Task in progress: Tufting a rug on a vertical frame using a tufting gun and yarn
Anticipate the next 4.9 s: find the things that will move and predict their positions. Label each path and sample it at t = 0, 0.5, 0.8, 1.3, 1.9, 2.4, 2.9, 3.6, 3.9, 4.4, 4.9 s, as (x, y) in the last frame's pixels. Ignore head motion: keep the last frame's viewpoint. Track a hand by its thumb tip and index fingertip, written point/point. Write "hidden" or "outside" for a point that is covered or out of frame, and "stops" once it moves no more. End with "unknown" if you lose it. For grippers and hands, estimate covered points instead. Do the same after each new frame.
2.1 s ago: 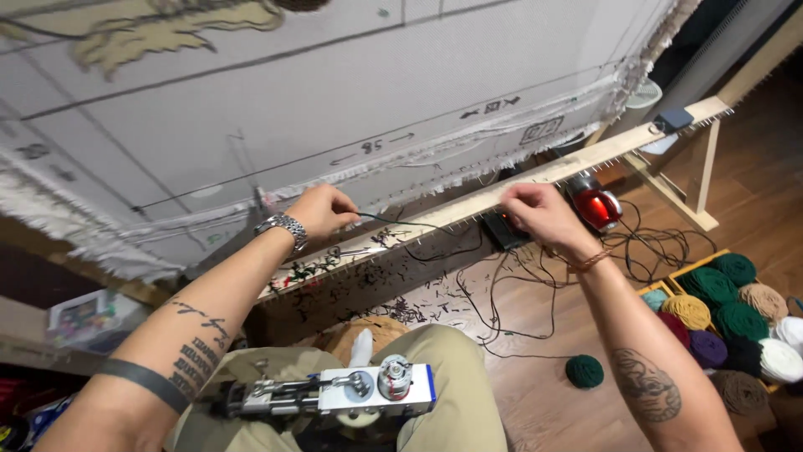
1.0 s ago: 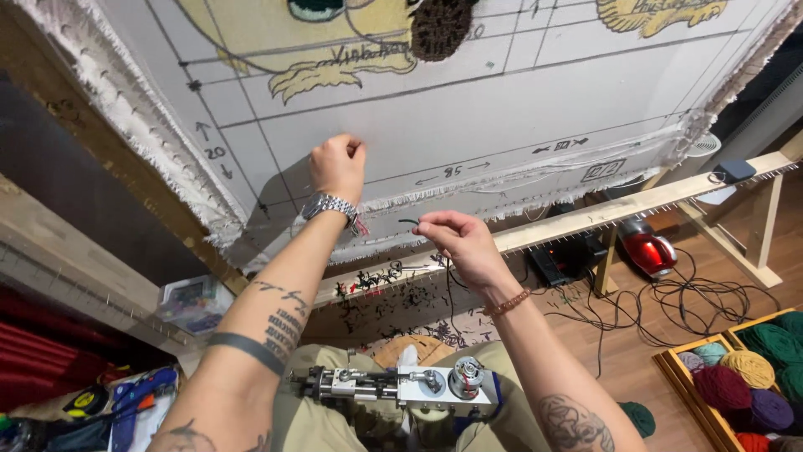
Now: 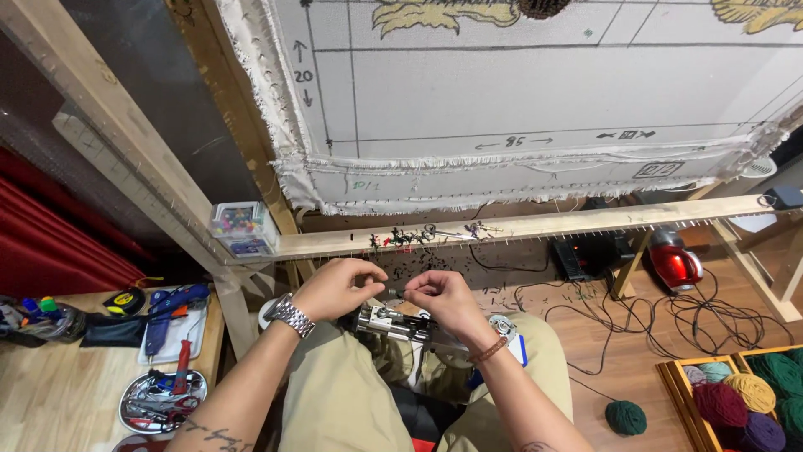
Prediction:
dark green yarn strand: (401, 295) (397, 289) (399, 289) (398, 294) (392, 293) (385, 289) (382, 290) (382, 292) (370, 295) (348, 289) (331, 292)
wire threader with red and white tassel: (386, 290) (387, 286) (387, 288) (387, 291) (386, 290) (381, 287) (361, 290) (344, 298) (336, 302) (325, 307) (327, 307)
left hand: (377, 289)/(383, 284) (385, 300)/(389, 283) (393, 286)/(398, 286) (377, 294)/(382, 284) (377, 299)/(384, 283) (370, 290)/(369, 292) (348, 292)/(345, 293) (348, 290)/(351, 290) (310, 290)/(317, 282) (303, 314)/(312, 303) (306, 314)/(316, 303)
right hand: (403, 296)/(402, 289) (405, 292)/(402, 283) (405, 288)/(401, 276) (407, 293)/(402, 291) (401, 293)/(392, 286) (388, 298)/(382, 279) (384, 299)/(382, 281) (384, 299)/(382, 282) (375, 293)/(372, 287) (355, 280)/(355, 280) (335, 287)/(329, 285)

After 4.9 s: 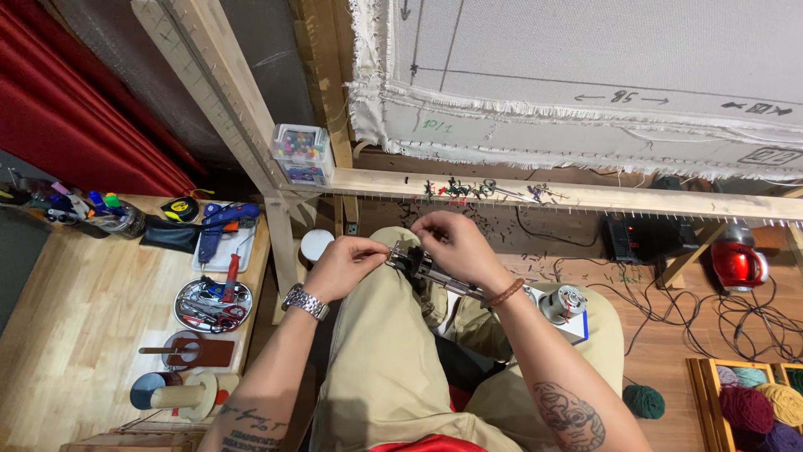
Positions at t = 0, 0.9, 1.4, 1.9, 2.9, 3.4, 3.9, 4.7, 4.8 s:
dark green yarn strand: (415, 241) (396, 251) (414, 244) (431, 226) (434, 238) (435, 239) (436, 239) (411, 254) (410, 255)
wire threader with red and white tassel: (391, 252) (390, 255) hidden hidden hidden hidden hidden (403, 265) (399, 265)
left hand: (381, 258)/(391, 248) (384, 262)/(389, 250) (404, 253)/(409, 239) (421, 244)/(426, 236) (433, 247)/(431, 244) (442, 252)/(441, 234) (432, 244)/(434, 240) (401, 263)/(404, 264) (396, 265)/(399, 258)
right hand: (421, 236)/(413, 233) (402, 252)/(405, 255) (418, 243)/(423, 246) (440, 235)/(435, 228) (444, 238)/(436, 242) (444, 236)/(435, 241) (445, 238)/(435, 241) (426, 249)/(415, 245) (424, 250)/(413, 247)

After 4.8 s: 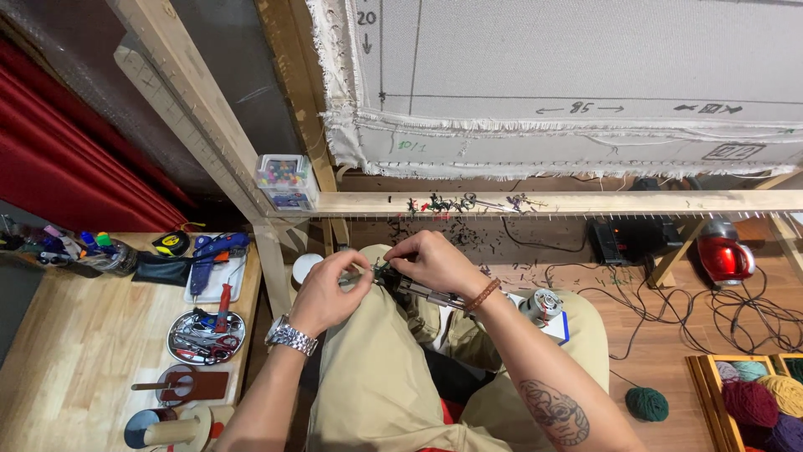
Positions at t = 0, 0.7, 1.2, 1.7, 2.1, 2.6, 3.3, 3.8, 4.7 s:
blue and silver tufting gun: (458, 301) (458, 301) (458, 301) (458, 301) (458, 301) (458, 301) (475, 301) stops
dark green yarn strand: (381, 266) (381, 268) (363, 265) (363, 265) (363, 265) (363, 265) (427, 260) (448, 262) (458, 271)
wire threader with red and white tassel: (368, 275) (352, 275) (316, 252) (389, 209) (423, 196) (488, 98) (477, 111) stops
left hand: (367, 276)/(371, 270) (336, 282)/(342, 280) (308, 259)/(311, 254) (398, 189)/(398, 177) (424, 162)/(426, 154) (409, 189)/(411, 187) (386, 286)/(396, 256) (382, 291)/(384, 269) (393, 305)/(389, 275)
right hand: (393, 260)/(383, 258) (393, 270)/(388, 266) (382, 244)/(382, 235) (403, 162)/(399, 159) (435, 128)/(432, 126) (528, 52)/(530, 46) (448, 280)/(447, 274) (482, 271)/(483, 274) (542, 294)/(532, 286)

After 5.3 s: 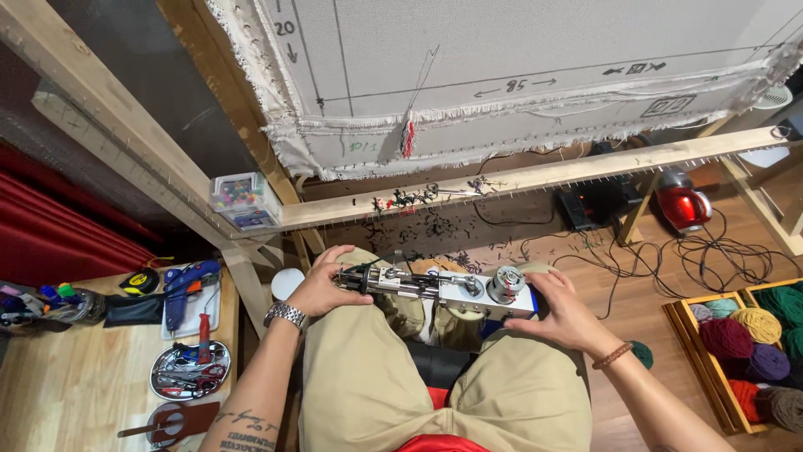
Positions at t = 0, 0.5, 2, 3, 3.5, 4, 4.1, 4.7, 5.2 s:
blue and silver tufting gun: (449, 288) (463, 274) outside outside outside outside outside outside outside
dark green yarn strand: hidden hidden (551, 90) (546, 33) (518, 27) (515, 0) outside outside outside
left hand: (370, 305)/(363, 278) (385, 284)/(377, 262) outside outside outside outside outside outside outside
right hand: (508, 331)/(523, 283) (523, 321)/(538, 280) (723, 40)/(710, 37) outside outside outside outside outside outside

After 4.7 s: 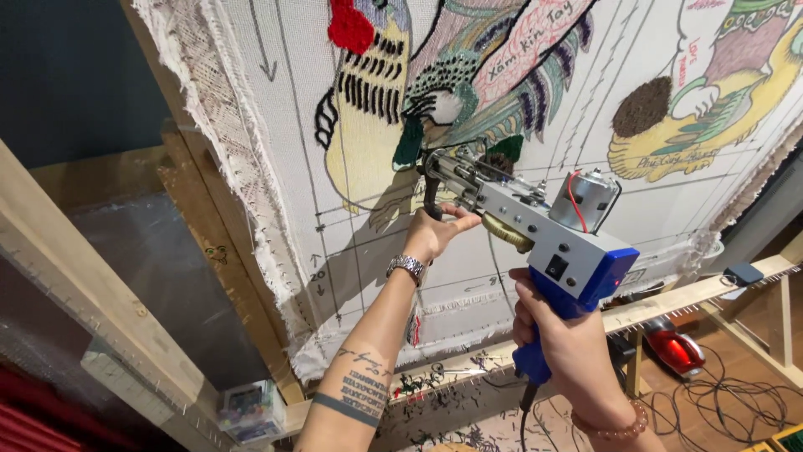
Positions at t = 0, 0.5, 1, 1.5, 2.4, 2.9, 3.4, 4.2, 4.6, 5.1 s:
blue and silver tufting gun: (529, 223) (534, 216) (540, 200) (598, 222) (660, 252) (625, 248) (595, 237) (537, 218) (545, 209) (595, 236)
dark green yarn strand: (497, 270) (502, 261) (517, 265) (533, 270) (557, 299) (537, 309) (523, 302) (505, 277) (514, 265) (564, 284)
left hand: (478, 214)/(453, 218) (482, 214)/(472, 217) (488, 198)/(474, 205) (517, 218)/(513, 216) (555, 259)/(562, 253) (540, 271)/(540, 269) (527, 250)/(529, 243) (492, 218)/(484, 219) (497, 207)/(496, 209) (521, 235)/(523, 230)
right hand: (519, 283)/(512, 277) (525, 280)/(520, 278) (537, 267)/(530, 264) (609, 288)/(595, 264) (683, 336)/(658, 305) (652, 330)/(627, 304) (613, 314)/(596, 290) (547, 288)/(540, 278) (548, 273)/(541, 270) (600, 307)/(601, 307)

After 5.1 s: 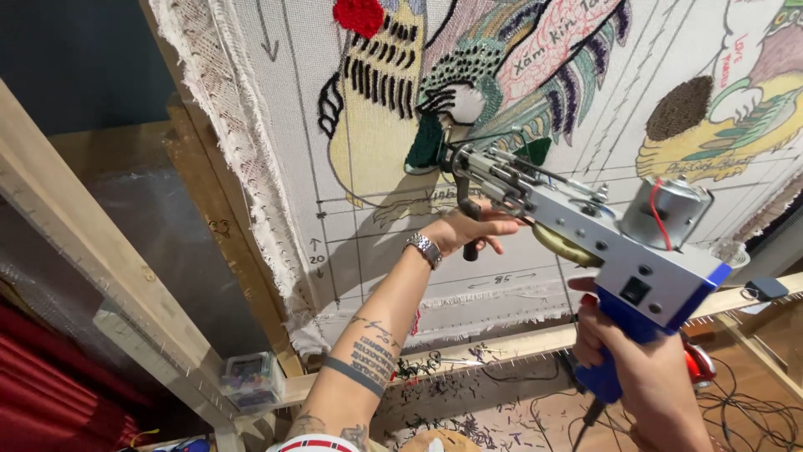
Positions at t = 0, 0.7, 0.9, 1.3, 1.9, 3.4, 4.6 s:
blue and silver tufting gun: (590, 236) (662, 290) (667, 299) (661, 316) (676, 327) (442, 335) (571, 330)
dark green yarn strand: (556, 282) (588, 313) (607, 336) (613, 352) (589, 356) (699, 328) (479, 360)
left hand: (515, 229)/(521, 224) (566, 274)/(558, 278) (576, 287)/(581, 289) (583, 303)/(564, 311) (582, 304)/(567, 301) (377, 340)/(382, 348) (487, 361)/(481, 355)
right hand: (581, 310)/(584, 310) (668, 373)/(645, 337) (677, 388)/(656, 355) (688, 406)/(669, 370) (711, 422)/(675, 380) (737, 270)/(694, 272) (627, 391)/(631, 415)

